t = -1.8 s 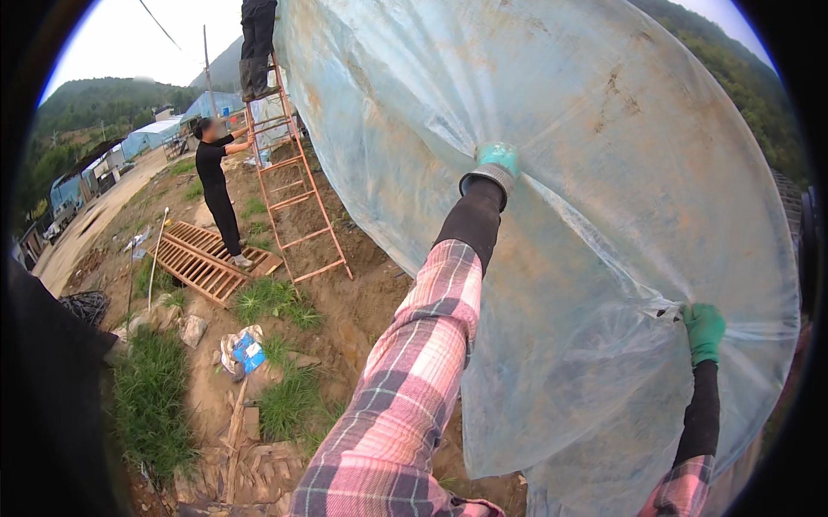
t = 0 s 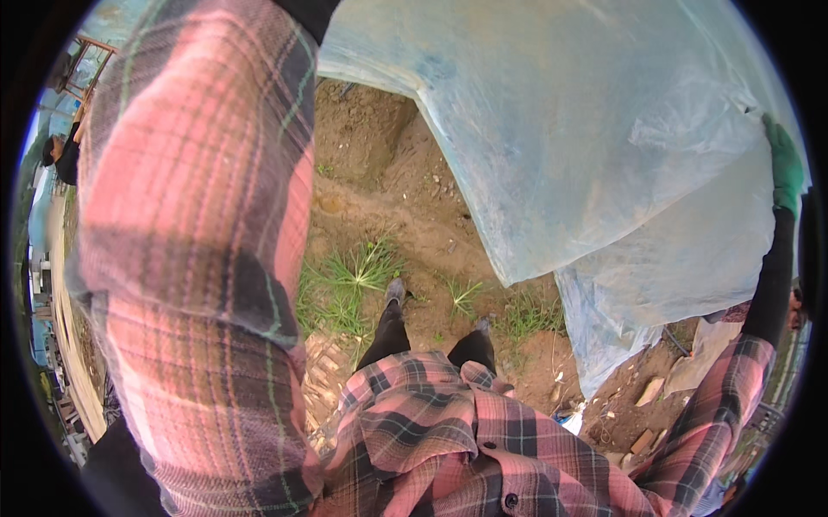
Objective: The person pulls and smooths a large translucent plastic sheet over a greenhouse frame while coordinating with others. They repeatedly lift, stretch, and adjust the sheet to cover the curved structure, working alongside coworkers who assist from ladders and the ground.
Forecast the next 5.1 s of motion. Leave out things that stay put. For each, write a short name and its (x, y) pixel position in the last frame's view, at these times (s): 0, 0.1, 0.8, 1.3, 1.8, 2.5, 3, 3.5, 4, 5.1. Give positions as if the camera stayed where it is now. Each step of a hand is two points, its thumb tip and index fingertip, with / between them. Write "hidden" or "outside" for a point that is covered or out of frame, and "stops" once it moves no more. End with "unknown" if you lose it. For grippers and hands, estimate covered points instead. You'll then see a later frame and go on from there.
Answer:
large translucent plastic sheet: (569, 116) (546, 69) outside outside outside outside outside outside outside outside
right hand: (769, 125)/(769, 120) (771, 129)/(775, 127) (759, 127)/(767, 140) outside outside outside outside outside outside outside

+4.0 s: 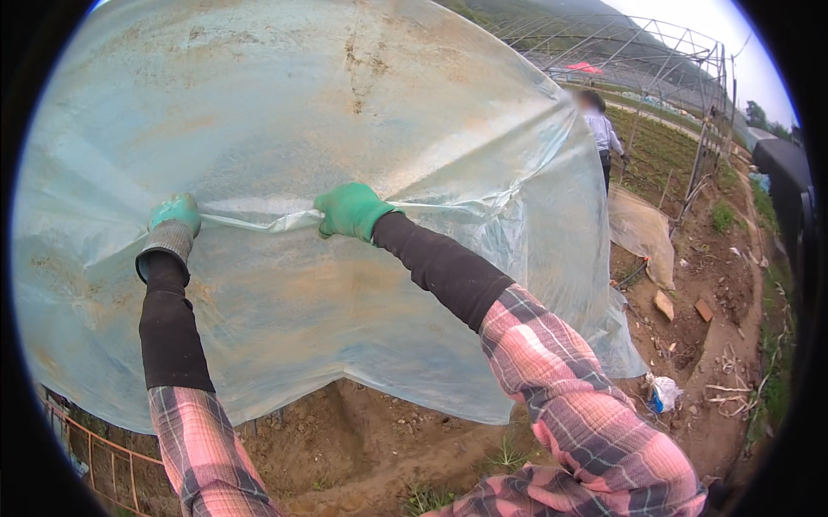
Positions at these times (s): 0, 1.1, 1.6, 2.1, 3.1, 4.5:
large translucent plastic sheet: (298, 207) (344, 194) (309, 215) (258, 248) (204, 244) (223, 225)
left hand: (186, 212)/(186, 207) (169, 216)/(171, 213) (182, 214)/(182, 209) (193, 215)/(194, 208) stops
right hand: (324, 235)/(326, 216) (319, 235)/(320, 215) (323, 228)/(320, 210) (330, 222)/(326, 202) (333, 223)/(327, 202) (228, 230)/(238, 210)

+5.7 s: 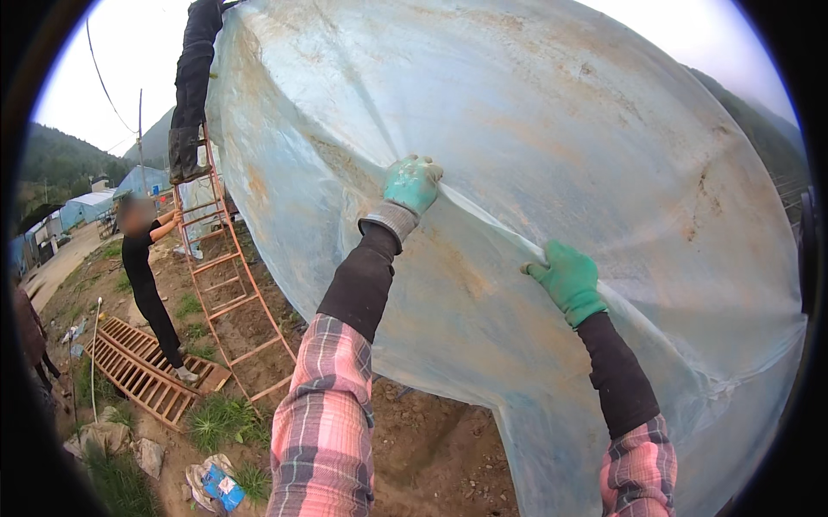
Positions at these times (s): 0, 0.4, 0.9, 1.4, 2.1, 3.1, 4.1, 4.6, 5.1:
large translucent plastic sheet: (517, 226) (501, 210) (480, 220) (479, 227) (480, 223) (463, 235) (454, 234) (456, 244) (459, 241)
left hand: (431, 176)/(435, 179) (433, 179)/(437, 179) (520, 256)/(528, 234) (532, 247)/(533, 239) (526, 249)/(526, 236) (532, 245)/(529, 237) stops
right hand: (526, 268)/(550, 259) (523, 266)/(547, 256) (527, 260)/(545, 251) (536, 252)/(546, 247) (536, 253)/(544, 249) (545, 253)/(549, 242) (550, 251)/(551, 232) (549, 252)/(555, 225) (546, 247)/(553, 239)

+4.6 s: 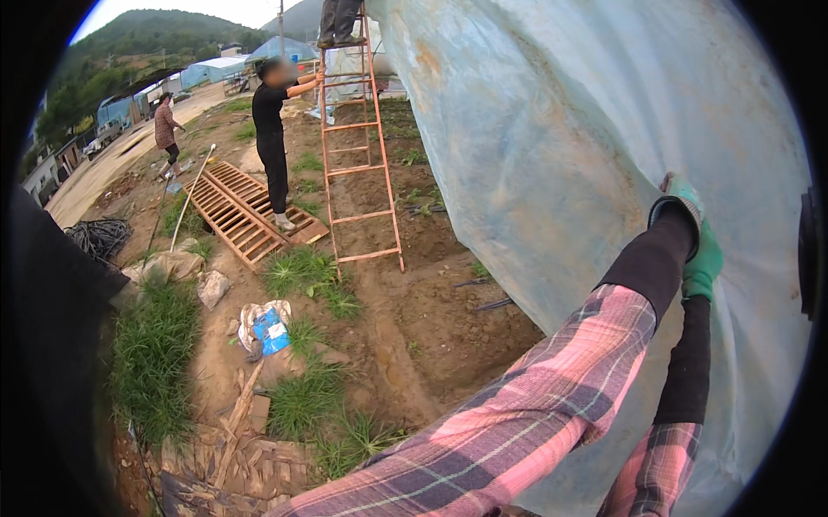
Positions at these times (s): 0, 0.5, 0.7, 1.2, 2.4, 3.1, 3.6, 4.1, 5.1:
large translucent plastic sheet: (615, 181) (619, 179) (612, 175) (670, 232) (678, 228) (666, 197) (668, 203) (651, 209) (600, 187)
left hand: (683, 215)/(678, 207) (682, 218)/(679, 207) (680, 220)/(676, 206) (663, 208)/(672, 189) (665, 209)/(665, 201) (656, 201)/(654, 195) (660, 204)/(658, 197) (667, 206)/(662, 194) (672, 213)/(670, 203)
right hand: (687, 233)/(701, 211) (687, 226)/(695, 222) (679, 222)/(692, 219) (669, 219)/(685, 225) (704, 318)/(719, 321) (698, 314)/(714, 315) (698, 317)/(713, 320) (706, 313)/(719, 319) (721, 319)/(738, 316)

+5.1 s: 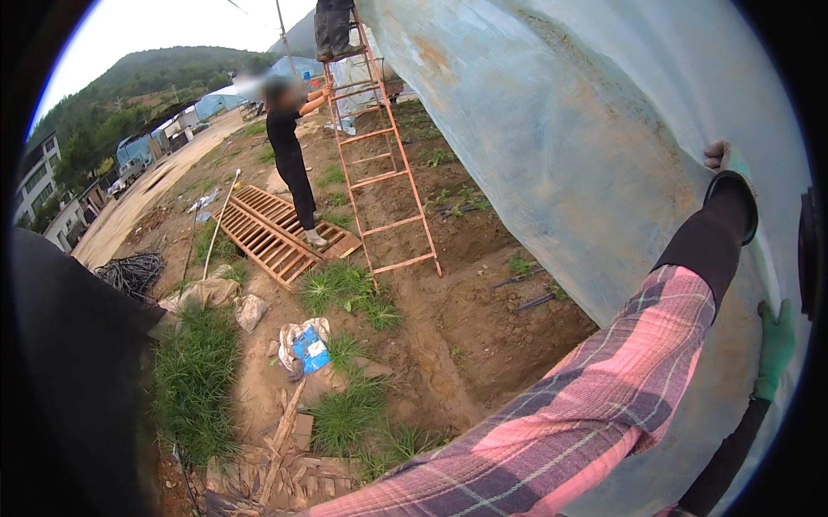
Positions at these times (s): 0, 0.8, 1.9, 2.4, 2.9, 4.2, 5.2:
large translucent plastic sheet: (634, 168) (748, 272) (784, 352) (783, 346) (783, 343) (780, 353) (778, 361)
left hand: (713, 189)/(709, 178) (710, 177)/(715, 172) (683, 155)/(686, 151) (682, 153)/(684, 150) (679, 151)/(682, 149) (675, 141)/(676, 140) (671, 141)/(674, 138)
right hand: (770, 306)/(787, 301) (752, 298)/(768, 304) (746, 287)/(756, 282) (746, 284)/(756, 279) (745, 282)/(757, 280) (745, 277)/(755, 273) (745, 277)/(752, 275)

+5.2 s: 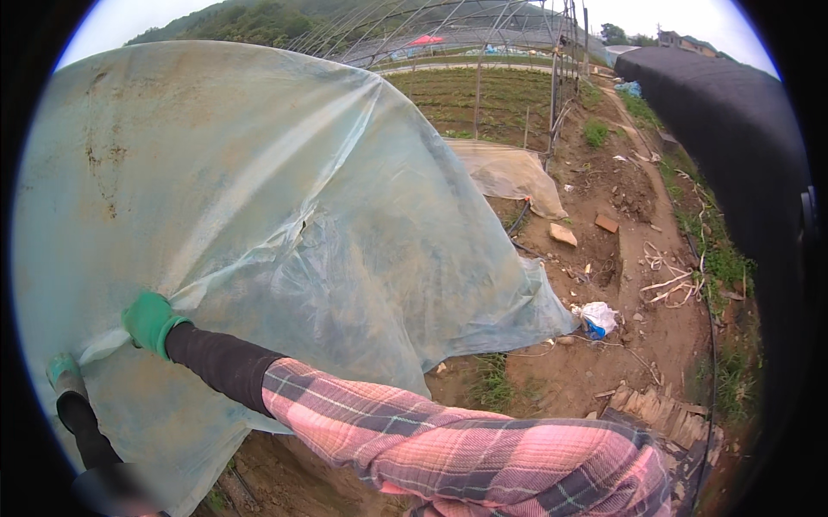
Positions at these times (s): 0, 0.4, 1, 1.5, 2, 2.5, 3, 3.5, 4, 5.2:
large translucent plastic sheet: (220, 252) (219, 250) (191, 265) (134, 363) (107, 358) (103, 373) (71, 367) (61, 375) (68, 387) (67, 389)
right hand: (136, 340)/(136, 328) (138, 344)/(137, 330) (127, 353)/(137, 326) (140, 339)/(145, 317) (124, 337)/(121, 322) (119, 346)/(122, 325) stops

